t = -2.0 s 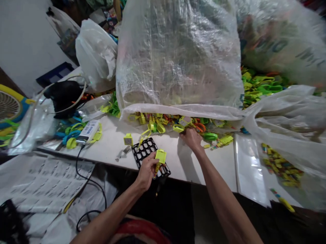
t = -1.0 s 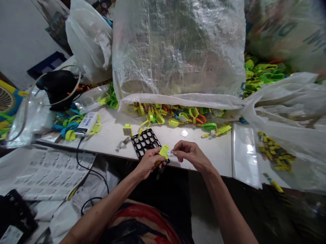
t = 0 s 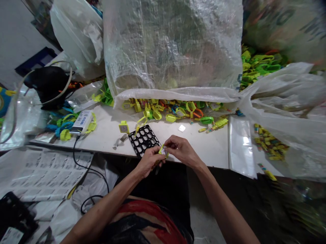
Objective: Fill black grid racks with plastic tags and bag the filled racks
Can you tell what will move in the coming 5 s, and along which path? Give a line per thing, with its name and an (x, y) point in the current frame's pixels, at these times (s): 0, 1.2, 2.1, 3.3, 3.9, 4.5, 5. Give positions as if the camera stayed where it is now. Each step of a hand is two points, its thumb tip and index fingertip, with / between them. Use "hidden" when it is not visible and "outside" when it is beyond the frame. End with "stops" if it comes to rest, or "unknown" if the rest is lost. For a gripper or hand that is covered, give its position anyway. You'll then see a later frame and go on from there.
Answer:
yellow plastic tag with patterned strap: (163, 152) (161, 145) (161, 145) (166, 148) (166, 147) (160, 144) (157, 143)
small white printed insert: (163, 152) (162, 146) (162, 145) (166, 148) (167, 146) (160, 144) (157, 143)
small clear square cover: (182, 127) (182, 127) (174, 140) (172, 149) (186, 142) hidden hidden
left hand: (167, 156)/(167, 154) (164, 144)/(162, 147) (166, 144)/(165, 144) (170, 147)/(169, 145) (169, 144)/(168, 147) (163, 141)/(163, 146) (159, 139)/(159, 145)
right hand: (166, 148)/(165, 149) (185, 130)/(186, 128) (177, 141)/(178, 137) (171, 148)/(174, 145) (190, 136)/(191, 138) (178, 118)/(177, 111) (174, 112)/(176, 111)

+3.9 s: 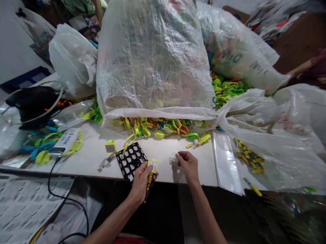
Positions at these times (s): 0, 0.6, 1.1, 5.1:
yellow plastic tag with patterned strap: (152, 167) (146, 164) (143, 163) (144, 163)
small white printed insert: (153, 166) (146, 164) (144, 163) (144, 163)
left hand: (155, 164)/(154, 167) (149, 161)/(149, 166) (145, 159)/(147, 164) (146, 158)/(148, 164)
right hand: (176, 154)/(178, 155) (165, 135)/(164, 128) (161, 130)/(163, 129) (155, 121)/(154, 120)

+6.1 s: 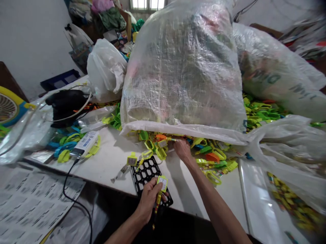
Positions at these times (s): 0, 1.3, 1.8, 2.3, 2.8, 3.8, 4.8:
yellow plastic tag with patterned strap: (162, 184) (172, 195) (175, 198) (175, 199) (176, 199) stops
small white printed insert: (163, 184) (172, 195) (176, 198) (176, 199) (176, 199) (178, 199) (178, 201)
small clear square cover: (171, 145) (177, 196) (180, 198) (179, 199) (180, 202) (182, 204) (180, 201)
left hand: (165, 181)/(165, 186) (178, 195)/(175, 193) (180, 197)/(177, 197) (177, 193)/(177, 197) (178, 195)/(177, 196) (179, 194)/(180, 197) (178, 195)/(180, 199)
right hand: (176, 144)/(173, 144) (179, 196)/(180, 185) (181, 196)/(180, 186) (185, 200)/(184, 191) (187, 203)/(187, 192) (187, 204)/(189, 202) (183, 201)/(184, 196)

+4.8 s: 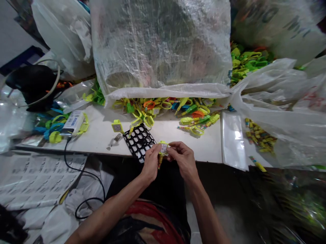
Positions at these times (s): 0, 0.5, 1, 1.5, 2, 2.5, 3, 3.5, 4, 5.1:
yellow plastic tag with patterned strap: (164, 148) (165, 149) (163, 147) (165, 148) (167, 145) (167, 145) (151, 139) (146, 135) (145, 127) (133, 124)
black grid rack: (141, 142) (141, 142) (141, 142) (141, 142) (141, 142) (141, 142) (141, 142) (141, 142) (141, 142) (136, 149)
small white printed insert: (164, 148) (165, 149) (163, 148) (165, 148) (168, 145) (168, 145) (151, 139) (146, 135) (145, 127) (133, 124)
small clear square cover: (165, 148) (165, 149) (163, 148) (165, 148) (168, 145) (168, 145) (151, 139) (146, 135) (145, 127) (133, 124)
yellow square-faced plastic tag: (117, 126) (117, 126) (117, 126) (117, 126) (117, 126) (117, 126) (117, 126) (117, 126) (118, 126) (115, 133)
left hand: (163, 144)/(166, 148) (162, 144)/(167, 146) (164, 145)/(166, 146) (163, 145)/(166, 149) (168, 147)/(172, 148) (166, 146)/(171, 147) (149, 139)/(155, 140) (131, 140)/(137, 137) (123, 126)/(120, 117) (117, 131)/(117, 124)
right hand: (167, 147)/(169, 145) (169, 146)/(169, 148) (167, 153)/(163, 145) (167, 152)/(164, 148) (171, 152)/(169, 142) (169, 148)/(171, 139) (153, 152)/(155, 146) (142, 146)/(142, 143) (141, 133)/(142, 130) (126, 133)/(126, 133)

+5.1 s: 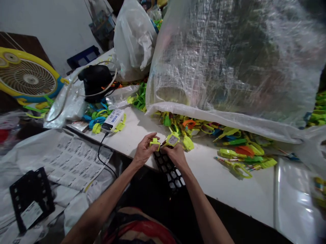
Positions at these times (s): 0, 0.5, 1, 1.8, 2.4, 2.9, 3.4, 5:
yellow plastic tag with patterned strap: (173, 140) (168, 142) (161, 141) (163, 142) hidden hidden hidden hidden
black grid rack: (170, 169) (172, 169) (177, 168) (173, 172) (176, 172) (175, 175) (174, 177) (174, 180)
yellow square-faced plastic tag: (154, 144) (156, 144) (156, 144) (157, 146) (160, 146) (160, 146) (161, 148) (166, 150)
yellow square-faced plastic tag: (188, 143) (188, 143) (174, 140) (168, 143) (169, 146) (167, 146) (169, 146) hidden
yellow square-faced plastic tag: hidden hidden hidden (191, 141) (193, 137) (178, 150) (182, 144) hidden
left hand: (159, 145)/(157, 135) (161, 146)/(161, 137) (168, 150)/(164, 134) (169, 149)/(167, 136) (171, 147)/(172, 140) (171, 149)/(169, 142) (172, 150)/(171, 142) (175, 157)/(177, 141)
right hand: (163, 147)/(162, 147) (162, 148)/(161, 148) (184, 149)/(179, 148) (165, 150)/(164, 149) (193, 141)/(188, 134) (184, 161)/(183, 160) (172, 152)/(172, 151) unknown

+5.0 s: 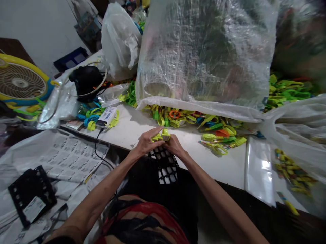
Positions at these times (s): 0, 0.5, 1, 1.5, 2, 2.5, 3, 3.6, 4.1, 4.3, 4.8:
black grid rack: (165, 163) (166, 159) (168, 157) (166, 159) (163, 156) (164, 158) (166, 156) (173, 154) (176, 153) stops
yellow square-faced plastic tag: hidden (181, 135) (171, 137) (172, 136) (170, 143) (166, 136) (158, 131) (161, 133) (161, 131) stops
yellow plastic loop tag: hidden hidden hidden hidden hidden hidden hidden (184, 125) (181, 127) (195, 135) (197, 139)
left hand: (164, 143)/(164, 129) (165, 141)/(165, 132) (166, 142)/(167, 130) (167, 143)/(168, 130) (166, 144)/(169, 135) (162, 140)/(163, 129) (158, 135)/(159, 125) (160, 136)/(162, 126) (161, 135)/(161, 125) (164, 141)/(166, 132) (186, 154)/(194, 148)

